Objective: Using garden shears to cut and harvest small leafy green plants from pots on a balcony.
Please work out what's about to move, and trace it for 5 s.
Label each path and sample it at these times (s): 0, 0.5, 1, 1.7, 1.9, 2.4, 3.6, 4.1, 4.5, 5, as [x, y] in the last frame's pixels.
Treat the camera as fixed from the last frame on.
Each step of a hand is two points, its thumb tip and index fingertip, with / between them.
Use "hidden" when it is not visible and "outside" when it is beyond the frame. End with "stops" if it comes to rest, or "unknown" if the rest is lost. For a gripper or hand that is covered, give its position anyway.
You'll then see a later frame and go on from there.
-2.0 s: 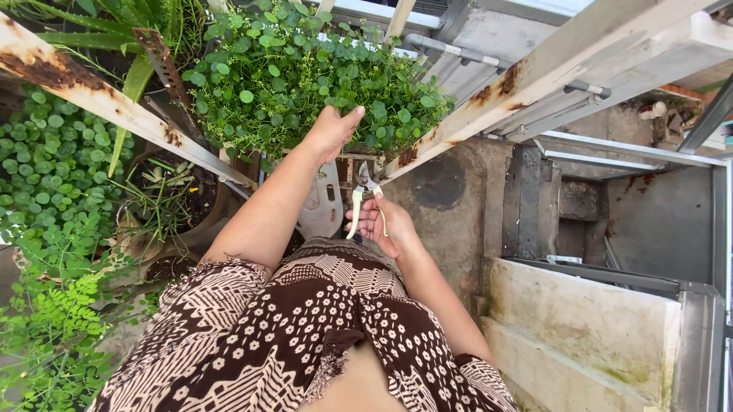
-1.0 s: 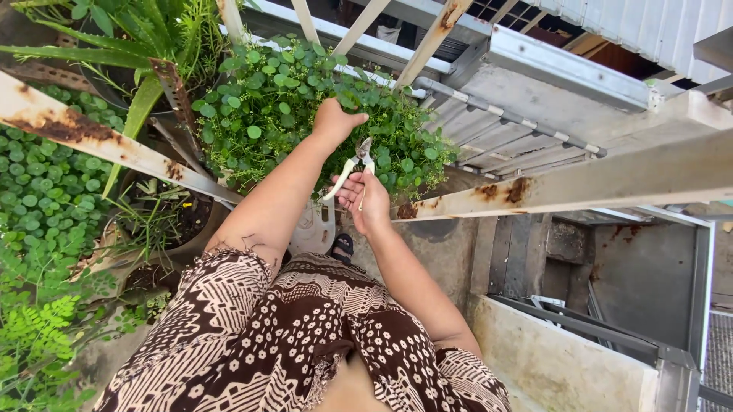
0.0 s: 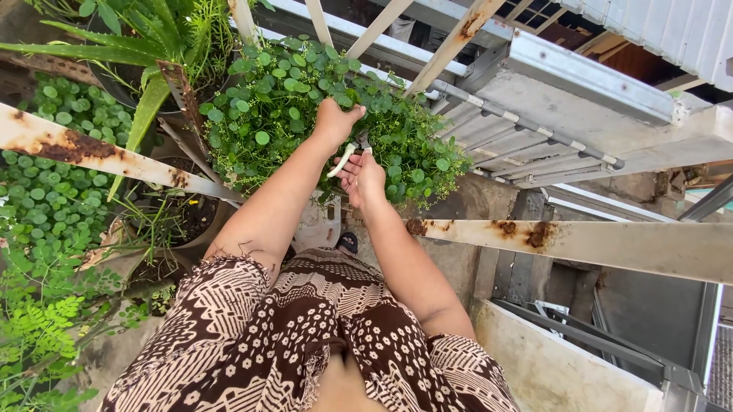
garden shears with cream handles: [359, 149] [361, 149] [368, 198] [363, 196] [358, 189] [348, 174] [356, 207] [361, 207] [347, 180] [343, 160]
left hand: [364, 110]/[361, 107] [360, 109]/[356, 107] [325, 109]/[331, 115] [352, 142]/[347, 139] [351, 136]/[348, 133] [350, 138]/[349, 134] [358, 155]/[352, 148] [343, 144]/[335, 141] [337, 124]/[333, 123] [337, 117]/[335, 116]
right hand: [369, 151]/[351, 157] [367, 152]/[352, 160] [373, 211]/[357, 215] [370, 206]/[354, 212] [366, 199]/[349, 204] [357, 181]/[340, 187] [366, 213]/[349, 221] [369, 214]/[353, 221] [355, 184]/[340, 191] [347, 161]/[334, 169]

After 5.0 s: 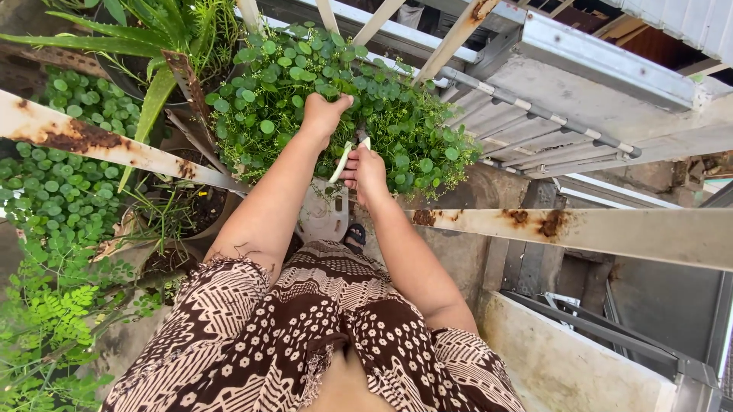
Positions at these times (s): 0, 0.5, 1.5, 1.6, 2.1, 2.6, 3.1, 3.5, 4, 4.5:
garden shears with cream handles: [357, 144] [360, 140] [363, 198] [363, 200] [370, 202] [361, 213] [403, 270] [455, 328] outside outside
bunch of round green leaves: [331, 89] [330, 87] [307, 104] [311, 112] [315, 143] [312, 167] [383, 238] [437, 302] outside outside
left hand: [352, 100]/[350, 99] [352, 98]/[350, 96] [322, 108]/[325, 115] [328, 116]/[328, 123] [340, 155]/[333, 145] [326, 185]/[331, 174] [389, 249]/[404, 238] [435, 313]/[454, 310] outside outside
right hand: [362, 145]/[349, 153] [364, 140]/[352, 150] [370, 202]/[357, 210] [371, 205]/[358, 214] [377, 208]/[364, 216] [369, 220]/[354, 227] [408, 280]/[393, 283] [455, 341]/[439, 337] outside outside

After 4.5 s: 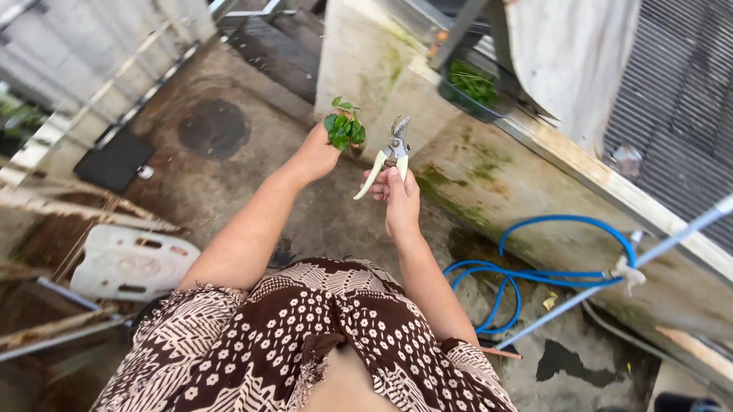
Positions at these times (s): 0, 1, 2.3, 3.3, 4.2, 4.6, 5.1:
garden shears with cream handles: [393, 157] [562, 131] [566, 116] [411, 110] [53, 195] [1, 217] outside
bunch of round green leaves: [344, 127] [496, 81] [485, 81] hidden hidden hidden hidden
left hand: [348, 136]/[357, 128] [479, 91]/[490, 72] [486, 66]/[486, 65] [328, 78]/[328, 76] outside outside outside
right hand: [395, 168]/[383, 173] [560, 141]/[548, 146] [565, 125]/[553, 130] [411, 124]/[405, 128] [66, 205]/[64, 210] [16, 226]/[21, 231] outside

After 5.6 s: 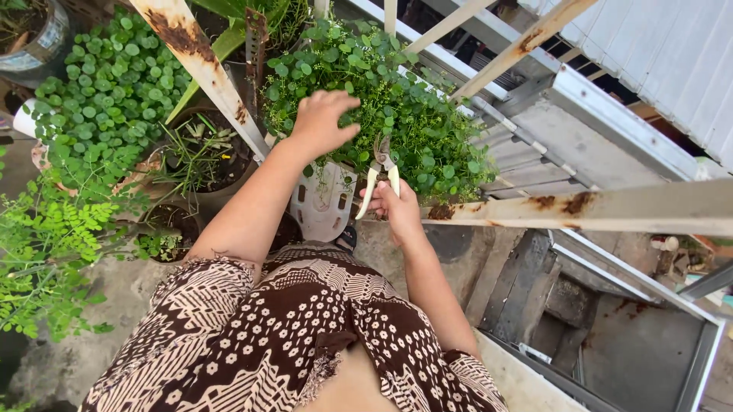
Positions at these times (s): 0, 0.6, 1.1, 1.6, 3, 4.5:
garden shears with cream handles: [384, 169] [392, 165] [380, 149] [363, 108] [342, 122] [398, 179]
left hand: [353, 118]/[353, 93] [353, 121]/[345, 116] [345, 103]/[344, 90] [337, 91]/[330, 85] [327, 91]/[314, 75] [382, 111]/[378, 92]
right hand: [382, 183]/[375, 183] [391, 180]/[384, 179] [381, 163]/[374, 164] [371, 117]/[359, 126] [350, 120]/[341, 135] [401, 192]/[389, 196]

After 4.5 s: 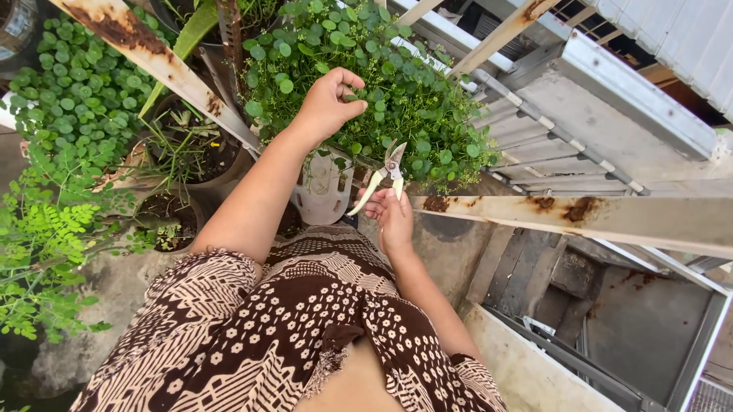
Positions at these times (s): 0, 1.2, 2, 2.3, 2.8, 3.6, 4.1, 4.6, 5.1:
garden shears with cream handles: [389, 175] [403, 223] [402, 225] [403, 225] [399, 207] [396, 184] [397, 174] [396, 179] [396, 173]
left hand: [366, 105]/[361, 84] [415, 152]/[419, 143] [409, 175]/[428, 152] [416, 172]/[428, 158] [407, 143]/[408, 141] [405, 143]/[404, 142] stops
right hand: [393, 189]/[381, 194] [405, 232]/[394, 236] [404, 235]/[394, 239] [406, 235]/[395, 240] [404, 217]/[391, 223] [400, 192]/[388, 198] [404, 178]/[390, 184] [401, 185]/[388, 191] [398, 175]/[386, 180]

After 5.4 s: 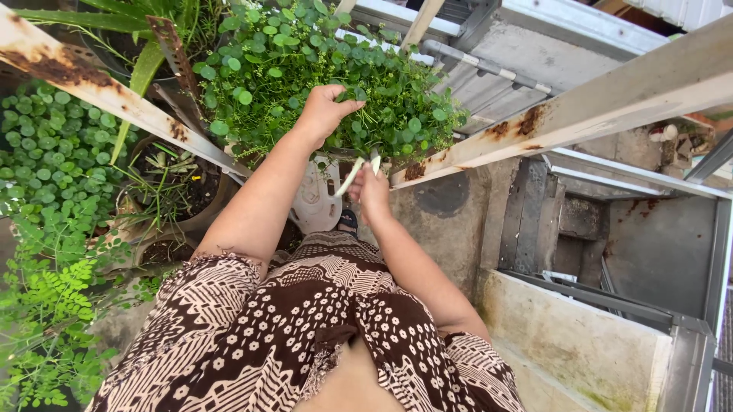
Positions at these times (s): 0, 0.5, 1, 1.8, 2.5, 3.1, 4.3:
garden shears with cream handles: [369, 162] [368, 177] [389, 178] [364, 176] [370, 148] [373, 116] [334, 186]
small sprig of round dark green leaves: [353, 94] [323, 120] [311, 219] [283, 227] [301, 185] [282, 150] [286, 203]
small tuft of light green stems and leaves: hidden hidden hidden hidden hidden [319, 158] [316, 189]
left hand: [362, 104]/[356, 105] [333, 130]/[336, 123] [329, 215]/[333, 208] [302, 220]/[310, 210] [320, 185]/[320, 167] [296, 148]/[300, 137] [313, 200]/[316, 185]
right hand: [368, 164]/[357, 172] [354, 196]/[347, 196] [350, 221]/[353, 203] [342, 215]/[335, 208] [329, 189]/[334, 185] [331, 161]/[334, 156] [311, 218]/[318, 211]

